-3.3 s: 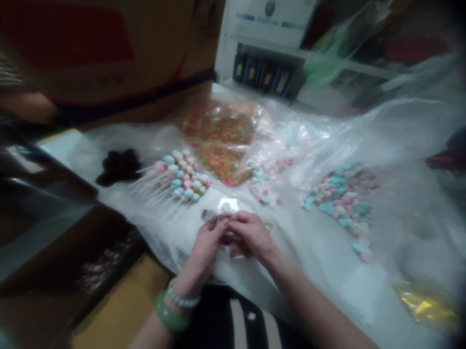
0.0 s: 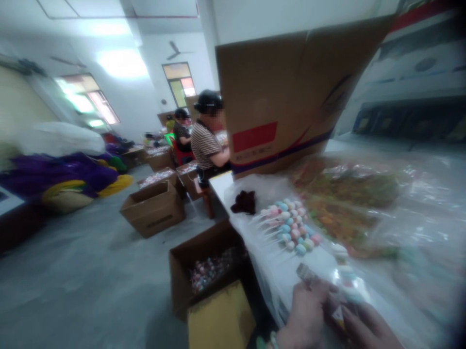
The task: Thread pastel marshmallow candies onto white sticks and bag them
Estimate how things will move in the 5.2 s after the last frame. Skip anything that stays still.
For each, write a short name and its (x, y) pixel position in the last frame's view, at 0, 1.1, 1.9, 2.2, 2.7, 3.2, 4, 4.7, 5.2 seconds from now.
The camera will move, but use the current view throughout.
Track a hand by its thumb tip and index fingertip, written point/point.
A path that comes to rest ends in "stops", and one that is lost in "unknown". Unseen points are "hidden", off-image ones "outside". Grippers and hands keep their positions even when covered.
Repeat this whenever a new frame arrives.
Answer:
clear printed candy bag: (322, 294) (325, 299) (301, 267) (294, 257) (299, 262) (308, 265) (311, 270) stops
pastel marshmallow skewer: hidden (342, 269) (323, 286) (329, 280) (325, 287) (327, 291) stops

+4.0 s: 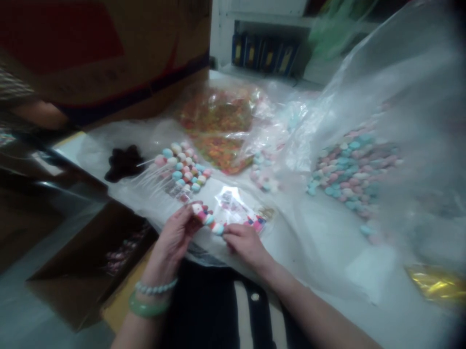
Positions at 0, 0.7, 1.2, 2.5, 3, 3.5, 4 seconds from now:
clear printed candy bag: (195, 209) (195, 210) (196, 210) (198, 206) (198, 208) (194, 215) (206, 213)
pastel marshmallow skewer: (208, 219) (210, 219) (209, 219) (208, 217) (201, 211) (194, 216) (208, 215)
left hand: (196, 206)/(199, 204) (197, 209)/(202, 210) (200, 210)/(206, 214) (206, 210)/(210, 208) (199, 206)/(205, 206) (185, 204)/(189, 201) (210, 210)/(213, 210)
right hand: (224, 238)/(225, 244) (229, 234)/(228, 242) (229, 234)/(225, 239) (225, 236)/(222, 243) (225, 233)/(223, 240) (223, 235)/(223, 242) (223, 230)/(220, 234)

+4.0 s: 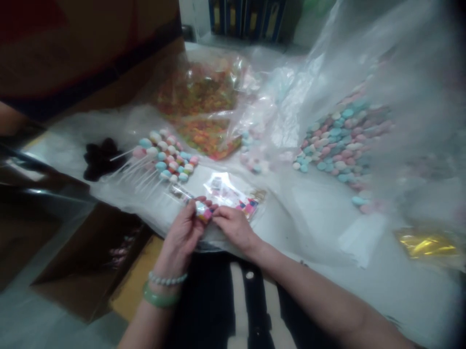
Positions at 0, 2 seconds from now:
clear printed candy bag: (192, 203) (204, 194)
pastel marshmallow skewer: (194, 205) (205, 191)
left hand: (196, 198)/(199, 198) (201, 207)/(199, 217)
right hand: (212, 217)/(209, 222) (260, 187)/(255, 189)

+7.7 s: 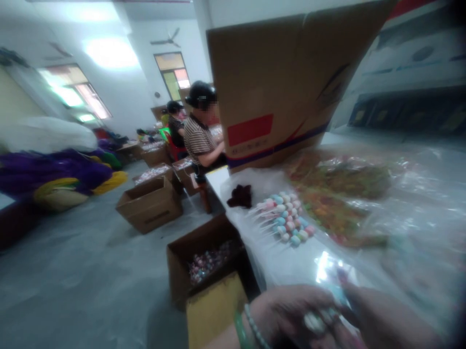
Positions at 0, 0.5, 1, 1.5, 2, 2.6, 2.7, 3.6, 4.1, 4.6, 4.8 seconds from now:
clear printed candy bag: (324, 320) (283, 304) hidden hidden hidden hidden hidden hidden hidden hidden hidden
pastel marshmallow skewer: (320, 320) (281, 303) hidden hidden hidden hidden hidden hidden hidden hidden hidden
clear printed candy bag: hidden hidden (337, 281) (333, 272) (311, 271) (287, 267) (284, 267) (281, 260) (273, 260) (274, 262) (280, 264)
left hand: (337, 292)/(348, 320) (276, 306)/(279, 306) (257, 252)/(253, 250) (327, 275)/(322, 277) (314, 262)/(307, 258) (281, 247)/(280, 249) (278, 247)/(275, 249) (280, 249)/(279, 260) (273, 247)/(270, 252) (274, 252)/(275, 252) (278, 255)/(278, 254)
right hand: (342, 294)/(344, 296) (294, 315)/(300, 330) (338, 284)/(345, 284) (343, 290)/(333, 287) (319, 281)/(319, 287) (301, 270)/(301, 272) (297, 269)/(297, 273) (289, 263)/(293, 265) (289, 250)/(287, 257) (306, 248)/(309, 256) (301, 250)/(302, 251)

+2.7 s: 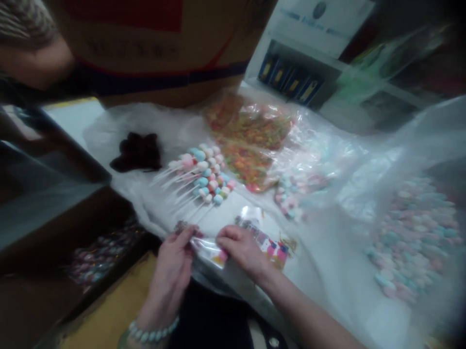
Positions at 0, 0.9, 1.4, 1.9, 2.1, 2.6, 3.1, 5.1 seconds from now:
clear printed candy bag: (203, 244) (199, 238) (190, 241) (191, 243) (198, 242) (181, 222) (198, 219) (227, 239)
pastel marshmallow skewer: (224, 193) (224, 193) (224, 193) (225, 195) (224, 195) (247, 203) (238, 243) (226, 236)
left hand: (196, 224)/(191, 227) (198, 228)/(197, 239) (188, 226)/(185, 233) (190, 231)/(192, 230) (196, 233)/(195, 232) (179, 222)/(180, 221) (194, 217)/(198, 218) (256, 257)/(252, 255)
right hand: (218, 242)/(218, 248) (209, 240)/(213, 240) (208, 223)/(206, 230) (224, 213)/(226, 217) (219, 214)/(219, 214) (264, 237)/(264, 239) (281, 276)/(273, 288) unknown

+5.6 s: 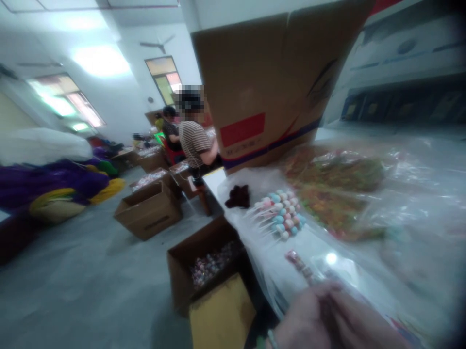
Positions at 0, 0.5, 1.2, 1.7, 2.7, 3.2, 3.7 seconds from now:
clear printed candy bag: (303, 269) (340, 281) (343, 276) (370, 292) (386, 325) (350, 316) (320, 308)
pastel marshmallow skewer: (302, 268) (340, 280) (342, 275) (370, 291) (386, 325) (349, 316) (319, 308)
gold twist tie: hidden hidden (453, 334) (427, 328) hidden hidden hidden
left hand: (341, 289)/(343, 298) (359, 321)/(359, 338) (340, 290)/(331, 295) (368, 309)/(354, 314) (383, 339)/(367, 348) (379, 336)/(365, 334) (313, 269)/(334, 293)

